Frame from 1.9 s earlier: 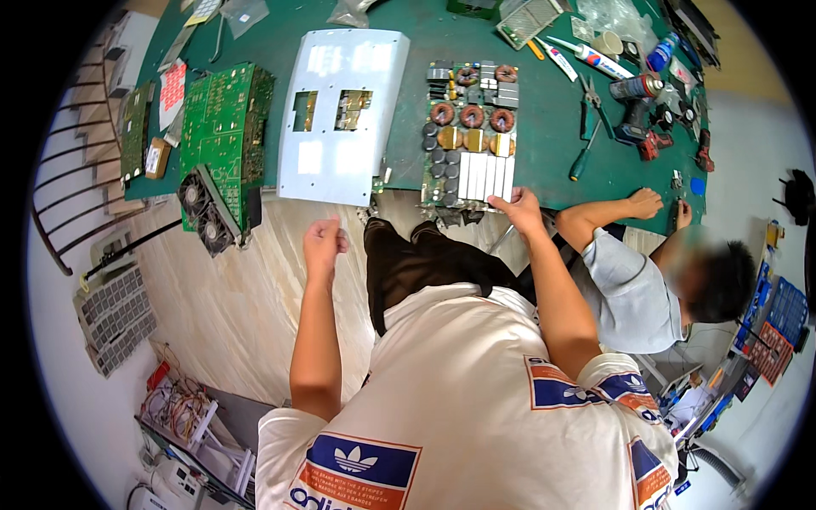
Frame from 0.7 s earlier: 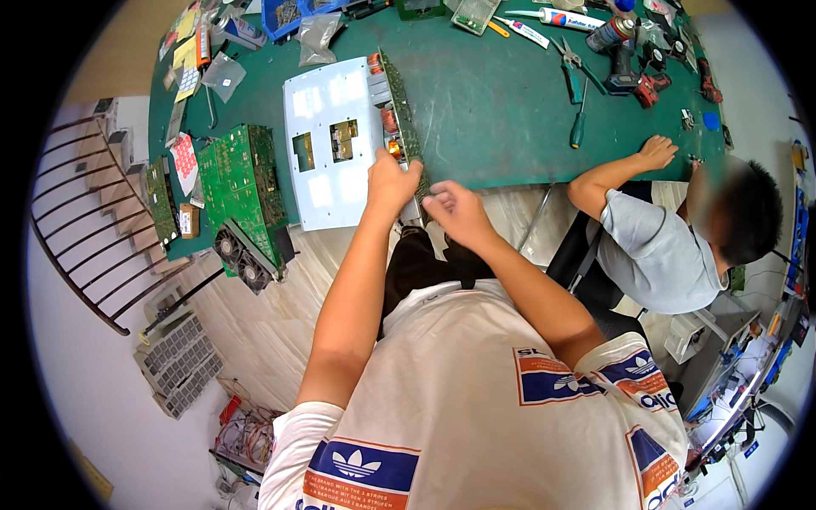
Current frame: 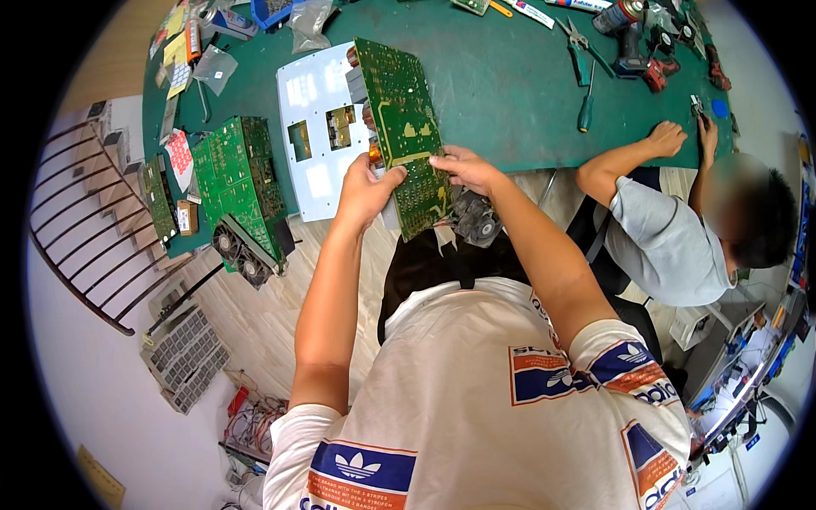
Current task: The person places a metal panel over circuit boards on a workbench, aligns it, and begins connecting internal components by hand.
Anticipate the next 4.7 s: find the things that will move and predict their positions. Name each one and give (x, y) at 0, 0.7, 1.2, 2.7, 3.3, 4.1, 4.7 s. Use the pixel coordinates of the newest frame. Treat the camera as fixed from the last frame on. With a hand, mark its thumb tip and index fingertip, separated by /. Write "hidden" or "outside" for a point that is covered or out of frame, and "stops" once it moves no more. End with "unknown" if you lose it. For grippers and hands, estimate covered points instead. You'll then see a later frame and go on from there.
green circuit board with copper coils and yellow traces: (402, 134) (443, 140) (450, 168) (321, 130) stops
left hand: (399, 171)/(390, 157) (442, 214)/(422, 185) (417, 245)/(410, 202) (298, 155)/(295, 158) (297, 148)/(280, 154) (297, 150)/(296, 153) (295, 145)/(294, 150)
right hand: (429, 161)/(430, 154) (465, 176)/(465, 150) (482, 209)/(489, 185) (346, 160)/(369, 150) (341, 151)/(365, 142) (339, 142)/(362, 138) (337, 145)/(369, 130)

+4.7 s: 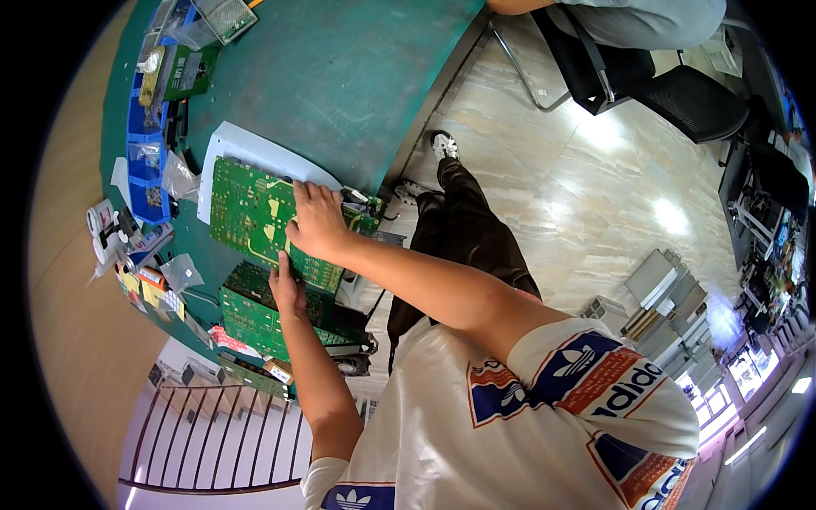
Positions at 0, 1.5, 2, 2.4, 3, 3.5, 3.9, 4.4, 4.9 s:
green circuit board with copper coils and yellow traces: (275, 222) (269, 229) (270, 230) (270, 227) (273, 224) (282, 218) (293, 207) (313, 185) (309, 167)
white panel with two cutouts: (261, 156) (261, 156) (261, 156) (261, 156) (261, 156) (261, 156) (274, 243) (254, 242) (266, 244)
left hand: (281, 252)/(287, 253) (260, 267)/(279, 255) (257, 264)/(272, 254) (255, 261)/(277, 253) (261, 253)/(280, 248) (267, 247)/(287, 254) (275, 244)/(280, 250) (290, 252)/(291, 259) (323, 267)/(328, 260)
right hand: (295, 223)/(302, 184) (306, 245)/(301, 223) (305, 245)/(301, 224) (305, 244)/(300, 223) (298, 240)/(299, 215) (305, 220)/(305, 189) (272, 188)/(258, 162) (236, 206)/(229, 194) (225, 197)/(223, 181)

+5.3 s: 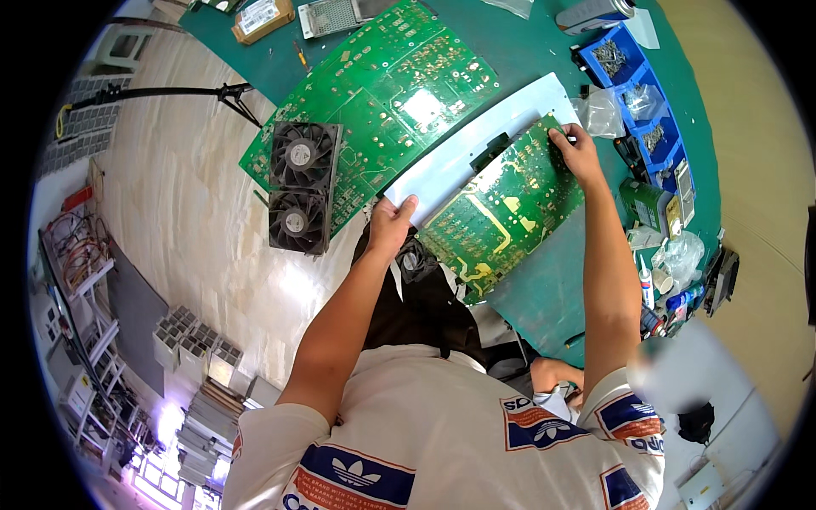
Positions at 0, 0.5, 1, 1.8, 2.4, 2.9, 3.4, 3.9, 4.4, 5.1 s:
green circuit board with copper coils and yellow traces: (505, 208) (509, 210) (514, 208) (512, 204) (505, 199) (506, 201) (507, 204) (500, 211) (491, 230) (506, 218)
white panel with two cutouts: (469, 148) (464, 154) (460, 164) (454, 167) (454, 167) (454, 167) (454, 167) (454, 167) (454, 167) (466, 155)
left hand: (414, 197)/(414, 194) (413, 204)/(412, 198) (419, 209)/(421, 201) (418, 235)/(417, 242) (412, 208)/(415, 204) (432, 220)/(415, 210) (435, 228)/(420, 226) (425, 238)/(419, 233) (417, 223)/(420, 220) (427, 226)/(425, 222)
right hand: (550, 131)/(557, 137) (556, 132)/(561, 141) (557, 127)/(566, 130) (515, 285)/(536, 276) (498, 257)/(491, 252) (491, 249)/(488, 249) (495, 259)/(491, 259) (487, 267)/(490, 267) (462, 271)/(473, 244) (444, 256)/(433, 223)

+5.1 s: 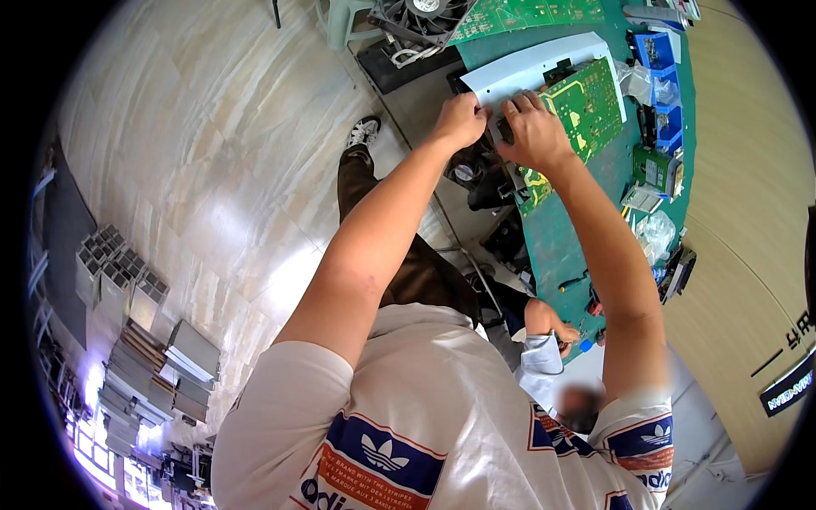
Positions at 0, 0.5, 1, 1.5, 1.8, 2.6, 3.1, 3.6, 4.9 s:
green circuit board with copper coils and yellow traces: (570, 124) (571, 127) (570, 128) (570, 125) (577, 122) (554, 114) (574, 111) (581, 113) (563, 120)
white panel with two cutouts: (529, 68) (528, 71) (529, 73) (521, 58) (521, 58) (521, 58) (521, 58) (521, 58) (469, 74)
left hand: (488, 110)/(480, 109) (483, 113)/(477, 121) (494, 123)/(485, 122) (475, 126)/(474, 130) (444, 136)/(443, 138) (531, 58)/(514, 47) (514, 63)/(490, 43) (525, 62)/(510, 56) (454, 86)/(441, 92)
right hand: (504, 143)/(507, 103) (503, 140)/(506, 102) (504, 136)/(508, 105) (494, 138)/(502, 102) (514, 144)/(547, 116) (555, 157)/(556, 157) (547, 157)/(558, 160) (542, 157)/(557, 159) (542, 112)/(541, 82)

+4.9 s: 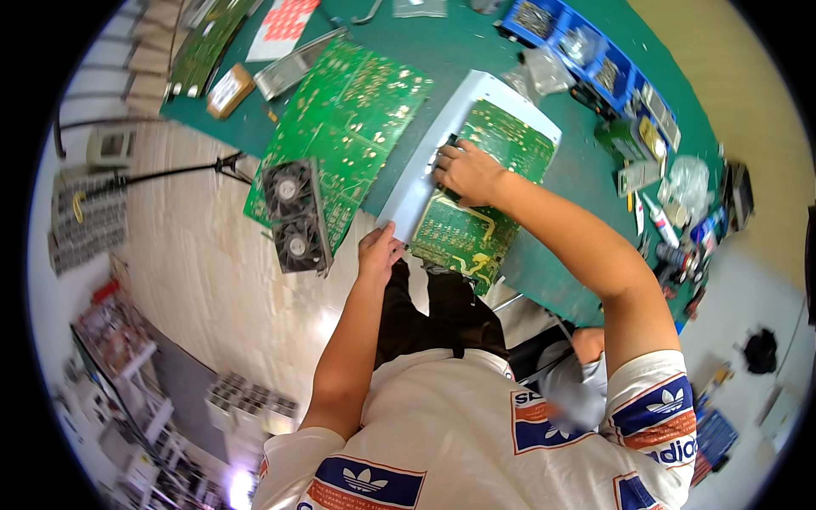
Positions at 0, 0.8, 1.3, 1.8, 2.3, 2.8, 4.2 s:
green circuit board with copper coils and yellow traces: (485, 191) (481, 200) (485, 203) (489, 198) (497, 196) (489, 192) (470, 236)
white panel with two cutouts: (426, 163) (455, 174) (452, 179) (446, 167) (437, 160) (430, 159) (408, 242)
left hand: (390, 223)/(391, 225) (416, 230)/(418, 223) (415, 235)/(415, 226) (411, 233)/(411, 237) (408, 229)/(408, 224) (403, 229)/(404, 232) (461, 271)/(468, 271)
right hand: (462, 200)/(444, 174) (461, 200)/(462, 173) (466, 198)/(467, 170) (504, 173)/(532, 149) (521, 214)/(533, 217) (514, 208)/(529, 214) (507, 273)/(515, 265)

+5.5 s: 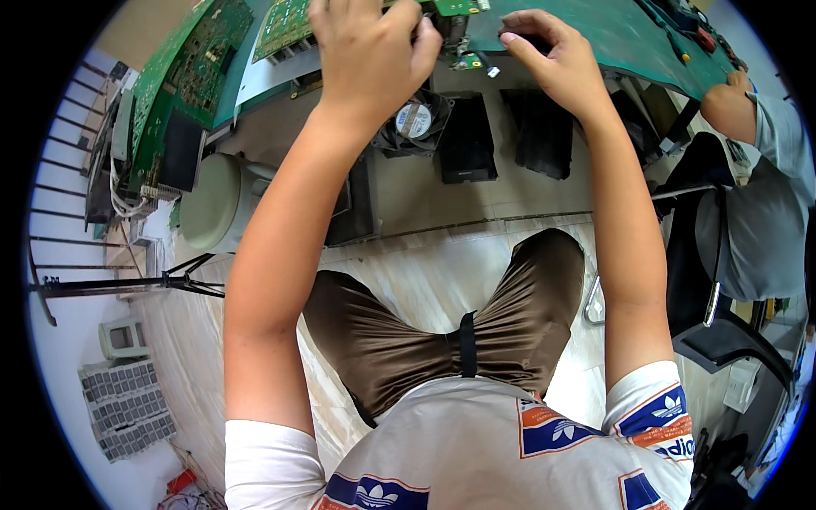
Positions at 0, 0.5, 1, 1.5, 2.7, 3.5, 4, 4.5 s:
green circuit board with copper coils and yellow traces: (306, 23) (293, 27) outside outside outside (372, 5) outside outside
left hand: (426, 17)/(413, 14) (424, 39)/(410, 32) (379, 19)/outside (244, 54)/(213, 51) (267, 53)/(263, 53) (293, 42)/(266, 27) (274, 11)/(264, 13) (285, 5)/(274, 4)
right hand: (506, 37)/(507, 23) (503, 36)/(503, 23) (492, 31)/(492, 22) (464, 33)/(466, 29) (472, 31)/(477, 31) (468, 34)/(474, 34) (469, 34)/(465, 24) outside

